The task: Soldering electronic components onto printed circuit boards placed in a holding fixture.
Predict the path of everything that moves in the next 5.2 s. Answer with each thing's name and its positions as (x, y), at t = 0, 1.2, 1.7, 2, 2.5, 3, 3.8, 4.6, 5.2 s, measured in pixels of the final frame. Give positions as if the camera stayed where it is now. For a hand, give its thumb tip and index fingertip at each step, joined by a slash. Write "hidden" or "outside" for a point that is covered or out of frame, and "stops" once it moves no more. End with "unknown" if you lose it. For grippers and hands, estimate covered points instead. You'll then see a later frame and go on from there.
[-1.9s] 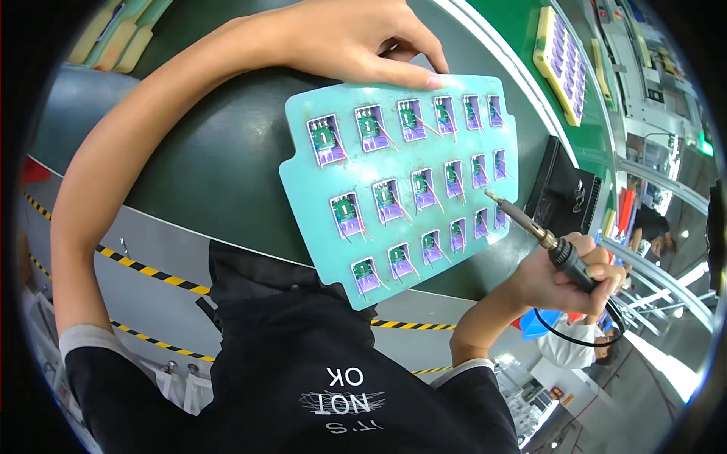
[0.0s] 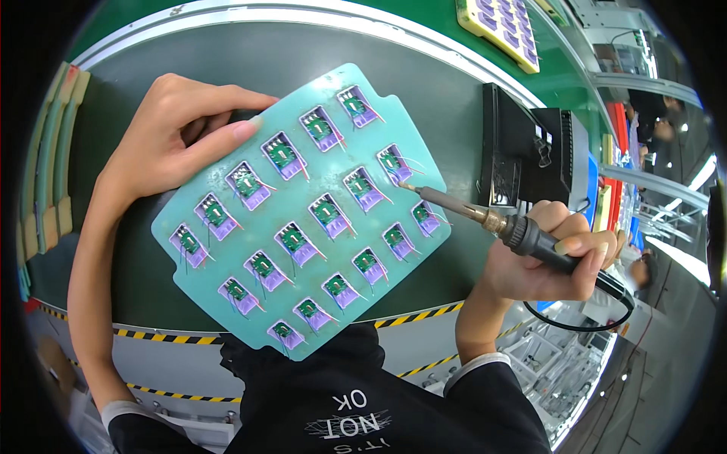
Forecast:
teal fixture tray of circuit boards: (309, 218) (307, 225) (299, 242) (293, 236) (294, 240) (317, 241) (313, 215) (288, 210) (254, 275)
black-handled soldering iron: (525, 236) (542, 234) (533, 235) (529, 221) (519, 221) (535, 215) (533, 226) (574, 213) (578, 232)
left hand: (245, 122)/(270, 104) (252, 121)/(271, 105) (246, 127)/(252, 105) (243, 132)/(251, 108) (242, 143)/(250, 115) (270, 131)/(271, 107) (256, 113)/(269, 100) (192, 288)/(156, 237) (200, 361)/(194, 316)
right hand: (598, 249)/(575, 249) (616, 266)/(583, 257) (606, 266)/(578, 260) (608, 262)/(579, 249) (600, 258)/(571, 259) (608, 245)/(582, 236) (613, 245)/(584, 237) (627, 238)/(606, 230) (597, 208)/(581, 219)

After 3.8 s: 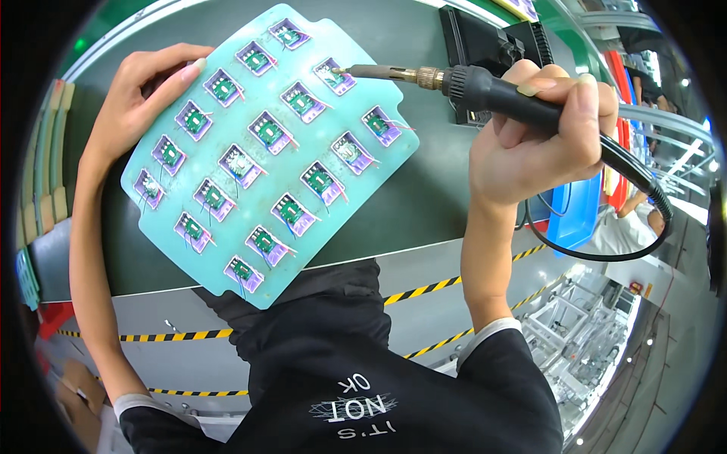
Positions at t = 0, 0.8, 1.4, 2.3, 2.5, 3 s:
teal fixture tray of circuit boards: (264, 153) (243, 155) (223, 230) (195, 17) outside outside
black-handled soldering iron: (483, 90) (543, 79) (562, 110) (613, 121) (611, 115) (596, 110)
left hand: (194, 68)/(210, 60) (148, 230)/(129, 197) (169, 317)/(170, 278) (100, 75)/(129, 44) outside outside
right hand: (600, 90)/(558, 91) (626, 106)/(595, 98) (575, 78)/(560, 94) (629, 103)/(609, 109) (629, 105)/(610, 109) (612, 88)/(594, 98)

